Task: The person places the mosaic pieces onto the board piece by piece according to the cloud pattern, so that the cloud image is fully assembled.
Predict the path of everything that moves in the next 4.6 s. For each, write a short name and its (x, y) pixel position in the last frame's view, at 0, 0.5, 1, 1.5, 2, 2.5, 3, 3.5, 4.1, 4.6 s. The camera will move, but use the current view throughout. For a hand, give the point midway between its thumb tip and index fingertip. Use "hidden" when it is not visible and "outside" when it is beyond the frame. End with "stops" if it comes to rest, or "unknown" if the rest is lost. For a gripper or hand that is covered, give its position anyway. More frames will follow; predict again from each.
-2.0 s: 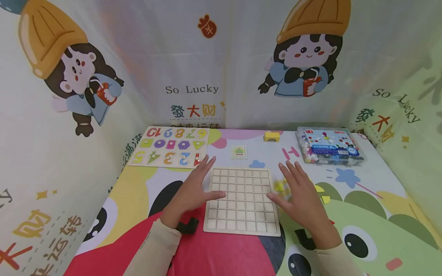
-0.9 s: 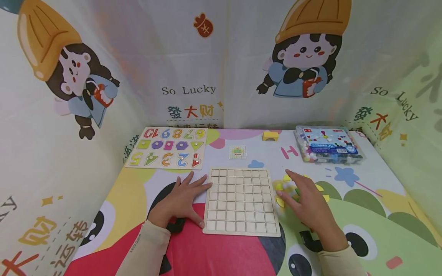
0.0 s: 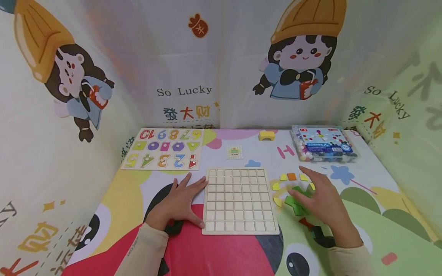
orange square mosaic tile: (291, 176) (291, 176) (291, 176) (291, 177) (288, 175) (250, 174) (236, 180) stops
right hand: (295, 181) (299, 180) (292, 179) (291, 180) (288, 177) (250, 176) (236, 182) (235, 183) (244, 177) (283, 173)

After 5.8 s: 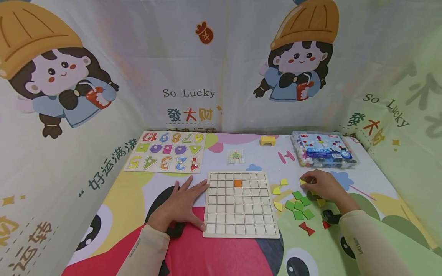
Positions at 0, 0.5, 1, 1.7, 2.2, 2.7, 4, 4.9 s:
yellow quarter-circle mosaic tile: (303, 182) (299, 181) (267, 179) (246, 183) stops
right hand: (303, 186) (298, 185) (267, 182) (245, 186) (244, 186) (246, 185) (314, 192) (314, 196)

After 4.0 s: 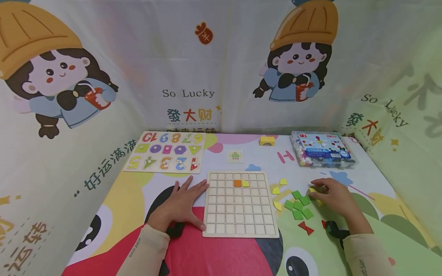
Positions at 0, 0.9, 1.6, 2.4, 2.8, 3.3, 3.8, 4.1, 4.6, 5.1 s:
yellow quarter-circle mosaic tile: (313, 191) (313, 191) (303, 185) (261, 185) (255, 189) stops
right hand: (313, 192) (313, 195) (302, 189) (260, 190) (254, 194) (252, 195) (252, 194) (252, 195) (260, 192) (310, 193)

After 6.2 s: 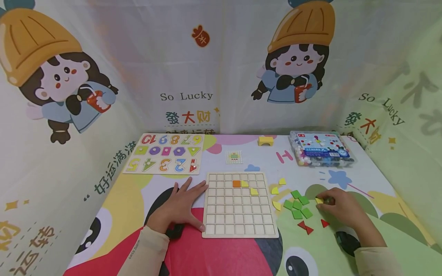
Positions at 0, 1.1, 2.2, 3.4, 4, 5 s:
yellow quarter-circle mosaic tile: (319, 201) (288, 195) (255, 199) stops
right hand: (320, 206) (287, 200) (253, 205) (272, 195) (287, 188) (283, 188)

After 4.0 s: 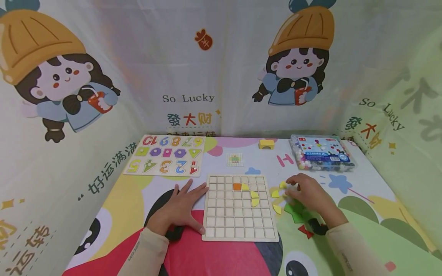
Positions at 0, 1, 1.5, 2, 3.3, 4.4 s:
yellow quarter-circle mosaic tile: (282, 185) (283, 185) (284, 186) (262, 180) (228, 186) (228, 186)
right hand: (287, 190) (283, 190) (285, 190) (263, 184) (226, 191) (249, 181)

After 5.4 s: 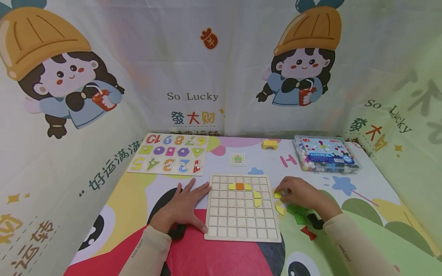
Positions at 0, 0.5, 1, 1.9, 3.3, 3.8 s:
yellow quarter-circle mosaic tile: (278, 195) (277, 195) (274, 190) (235, 192) (223, 194) (223, 194)
right hand: (278, 198) (277, 199) (273, 194) (233, 197) (222, 199) (229, 195)

